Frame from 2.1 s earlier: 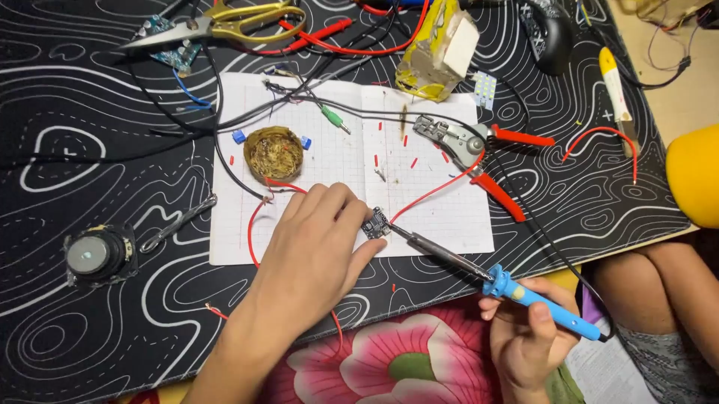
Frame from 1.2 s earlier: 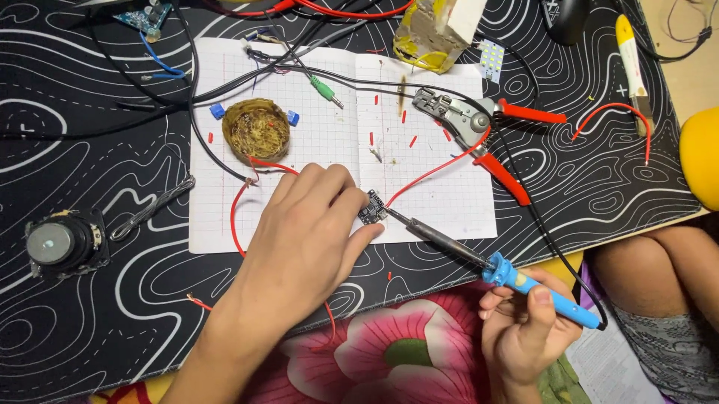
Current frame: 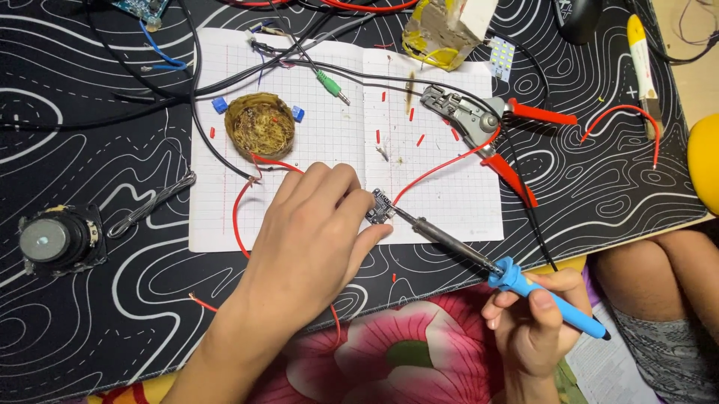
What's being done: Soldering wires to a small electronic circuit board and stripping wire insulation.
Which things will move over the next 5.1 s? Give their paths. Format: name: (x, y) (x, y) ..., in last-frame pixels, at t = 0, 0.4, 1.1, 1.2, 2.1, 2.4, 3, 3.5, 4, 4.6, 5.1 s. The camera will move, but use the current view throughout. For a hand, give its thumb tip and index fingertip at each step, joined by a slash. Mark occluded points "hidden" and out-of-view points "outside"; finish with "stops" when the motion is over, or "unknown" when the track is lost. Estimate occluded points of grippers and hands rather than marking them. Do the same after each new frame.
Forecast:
right hand: (541, 289)/(539, 284) (536, 283)/(532, 284) (534, 290)/(536, 286) (545, 293)/(546, 284) (527, 290)/(525, 291) (528, 296)/(527, 293) (535, 294)/(533, 291) (530, 286)/(532, 292) (541, 293)/(541, 291) (535, 287)/(534, 289) (543, 290)/(541, 287)

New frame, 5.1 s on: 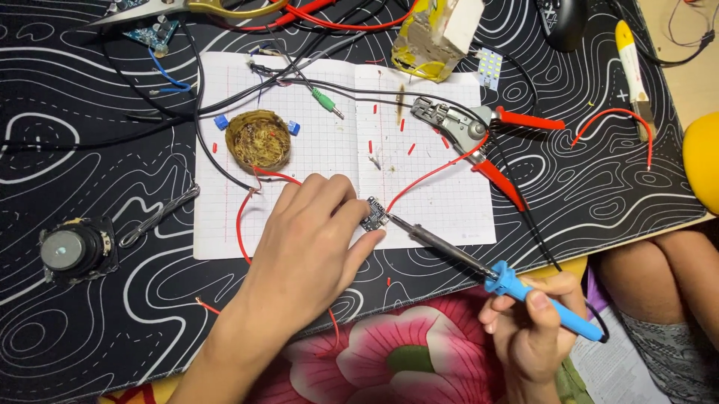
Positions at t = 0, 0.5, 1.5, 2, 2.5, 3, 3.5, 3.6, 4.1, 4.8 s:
blue-handled soldering iron: (503, 281) (491, 282) (508, 277) (499, 280) (536, 273) (522, 276) (569, 250) (646, 213) (531, 31) (513, 34)
left hand: (377, 234)/(364, 219) (376, 233)/(363, 218) (378, 233)/(364, 218) (378, 231)/(364, 219) (380, 233)/(367, 216) (378, 235)/(366, 205) (378, 227)/(372, 197) (378, 225)/(372, 196) (380, 234)/(372, 204) (377, 236)/(369, 207)
right hand: (537, 292)/(535, 290) (518, 297)/(520, 290) (539, 290)/(542, 282) (530, 294)/(535, 293) (573, 289)/(575, 285) (555, 284)/(549, 280) (611, 261)/(605, 258) (699, 230)/(665, 235) outside/(538, 25) outside/(534, 40)

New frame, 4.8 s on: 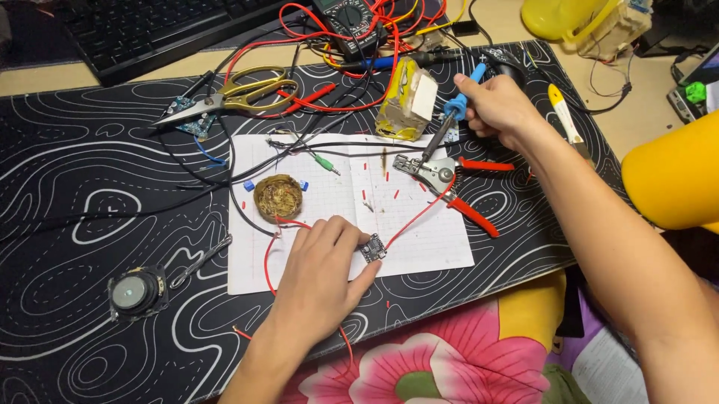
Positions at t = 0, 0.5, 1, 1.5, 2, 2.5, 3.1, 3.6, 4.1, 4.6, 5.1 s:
blue-handled soldering iron: (454, 110) (449, 113) (466, 120) stops
small black circuit board with red lead: (372, 249) (374, 244) (373, 243) (381, 244) (402, 249) stops
short loose red wire: (539, 152) (539, 152) (539, 152) (580, 167) (605, 182) (597, 239) (575, 279) (517, 310) (513, 311) (498, 314) (485, 321)
left hand: (374, 265)/(365, 242) (374, 261)/(365, 239) (374, 261)/(365, 237) (385, 265)/(367, 228) (375, 275)/(372, 244) (501, 341)/(503, 314) (500, 335)/(504, 334) (482, 333)/(486, 331) (484, 337)/(487, 327) (471, 339)/(473, 327) (464, 344)/(465, 334)
right hand: (459, 78)/(472, 112) (459, 76)/(465, 116) (506, 132)/(522, 141) (559, 175)/(558, 171) (604, 238)/(598, 226) (556, 314)/(553, 297) (538, 360)/(528, 335) (510, 344)/(515, 326) (501, 342)/(503, 329) (494, 342)/(492, 332) (484, 323)/(497, 362)

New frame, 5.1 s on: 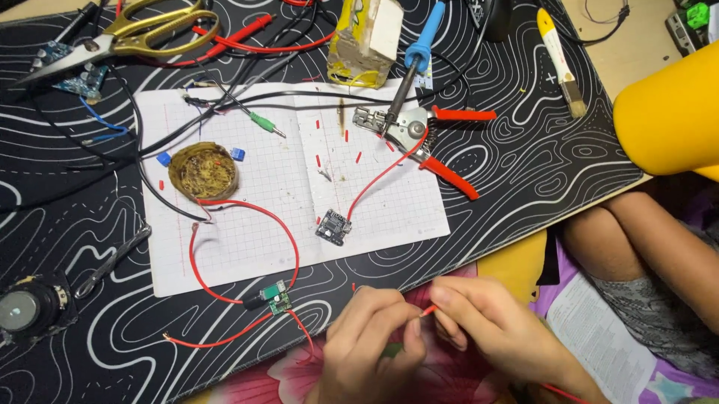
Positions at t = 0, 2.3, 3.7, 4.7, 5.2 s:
short loose red wire: (431, 310) (537, 270) (425, 265) (417, 270) (414, 273)
green amplifier board with knob and red wires: (274, 297) (274, 297) (214, 274) stops
left hand: (416, 323)/(416, 314) (373, 349)/(372, 318) (351, 249)/(327, 223) (346, 242)/(323, 220) (345, 242)/(322, 222)
right hand: (440, 295)/(453, 335) (482, 261)/(486, 252) (371, 244)/(368, 225) stops

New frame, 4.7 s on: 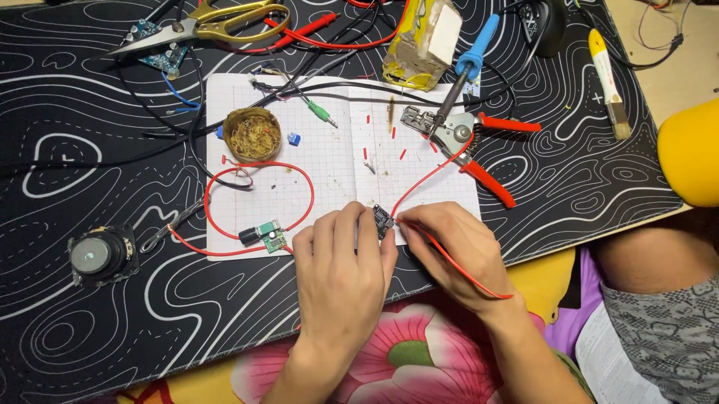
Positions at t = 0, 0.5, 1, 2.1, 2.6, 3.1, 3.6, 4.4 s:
short loose red wire: (453, 263) (449, 266) (512, 279) (548, 314) (497, 312) (523, 300) (537, 306) (491, 274)
left hand: (387, 230)/(369, 206) (386, 230)/(369, 207) (409, 264)/(407, 235) (436, 320)/(436, 309) (429, 322)/(428, 310) (436, 329)/(436, 315) (440, 328)/(440, 316) (393, 241)/(386, 211)
right hand: (406, 232)/(407, 215) (405, 233)/(406, 216) (441, 263)/(468, 236) (446, 305)/(450, 300) (433, 316)/(437, 305) (446, 315)/(452, 317) (447, 312)/(451, 319) (427, 245)/(431, 234)

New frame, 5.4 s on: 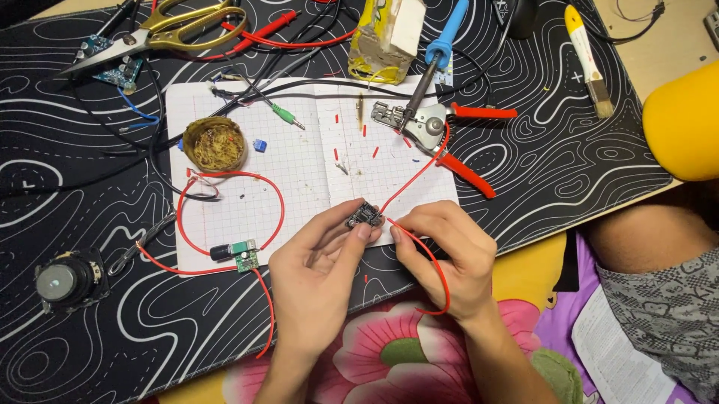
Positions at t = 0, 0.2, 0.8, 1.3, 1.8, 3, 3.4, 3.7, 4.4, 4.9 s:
short loose red wire: (435, 263) (431, 263) (439, 271) (454, 299) (445, 295) (437, 308) (439, 305) (440, 303) (453, 295) (443, 272)

